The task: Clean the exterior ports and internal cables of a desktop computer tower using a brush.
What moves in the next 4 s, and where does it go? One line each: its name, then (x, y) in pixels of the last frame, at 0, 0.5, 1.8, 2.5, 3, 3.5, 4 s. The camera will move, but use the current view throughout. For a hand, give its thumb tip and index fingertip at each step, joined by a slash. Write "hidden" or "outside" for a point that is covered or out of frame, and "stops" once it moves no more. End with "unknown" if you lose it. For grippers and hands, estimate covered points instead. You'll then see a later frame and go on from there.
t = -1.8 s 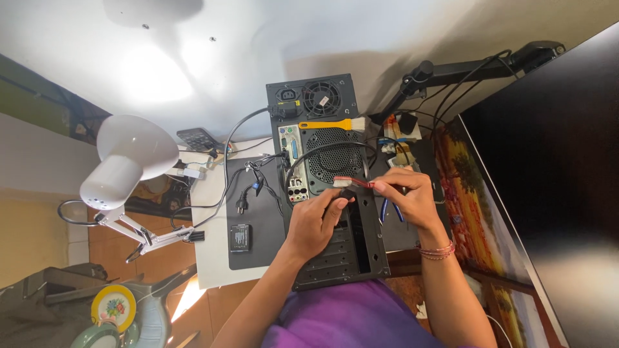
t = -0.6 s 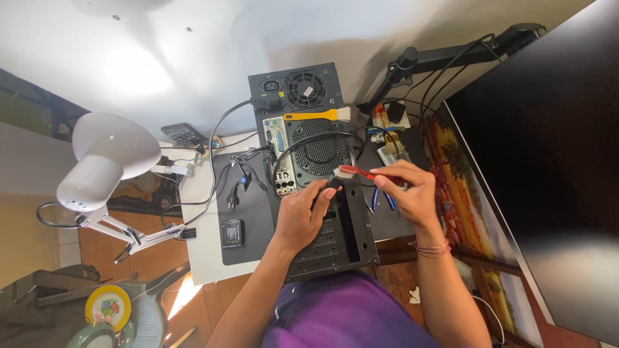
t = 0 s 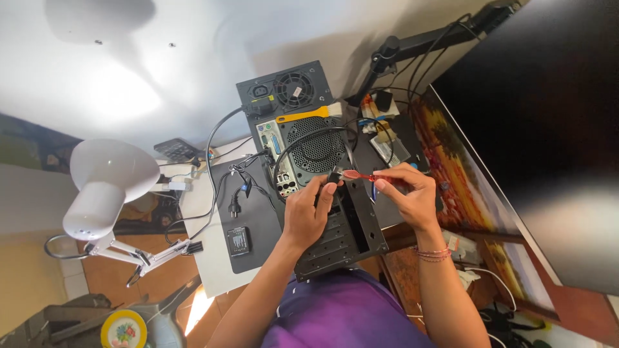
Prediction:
red toothbrush: (370, 178) (364, 185) (373, 170) (365, 171) (361, 176) (355, 178) (346, 188)
black cable with metal connector: (334, 178) (329, 185) (338, 175) (333, 176) (329, 173) (327, 170) (331, 166)
left hand: (333, 184)/(336, 181) (330, 190)/(331, 184) (338, 186)/(335, 179) (336, 183)/(333, 178) (325, 186)/(325, 177) (324, 193)/(327, 176) (324, 197)/(326, 164)
right hand: (376, 184)/(378, 175) (375, 194)/(383, 184) (381, 178)/(387, 167) (375, 177)/(378, 167) (373, 179)/(376, 168) (370, 182)/(373, 168) (362, 192)/(363, 178)

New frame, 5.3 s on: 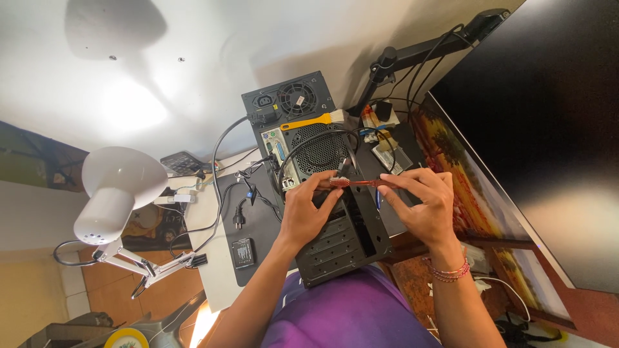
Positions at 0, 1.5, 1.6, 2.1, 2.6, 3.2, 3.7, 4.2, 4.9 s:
red toothbrush: (367, 183) (367, 177) (367, 175) (358, 181) (361, 182) (369, 179) (382, 166) (377, 170) (367, 165)
black cable with metal connector: (341, 171) (337, 165) (336, 164) (336, 165) (338, 166) (342, 167) (342, 181) (341, 174) (332, 161)
left hand: (339, 192)/(335, 173) (335, 185)/(331, 167) (334, 184)/(330, 167) (334, 188)/(328, 167) (340, 195)/(332, 162) (341, 191)/(337, 165) (343, 196)/(335, 176) (339, 187)/(333, 168) (323, 166)/(328, 159)
right hand: (382, 187)/(387, 175) (382, 183)/(386, 170) (380, 183)/(385, 171) (371, 187)/(374, 174) (373, 188)/(377, 175) (379, 183)/(384, 171) (390, 175)/(395, 167) (388, 179)/(388, 170) (381, 180)/(379, 166)

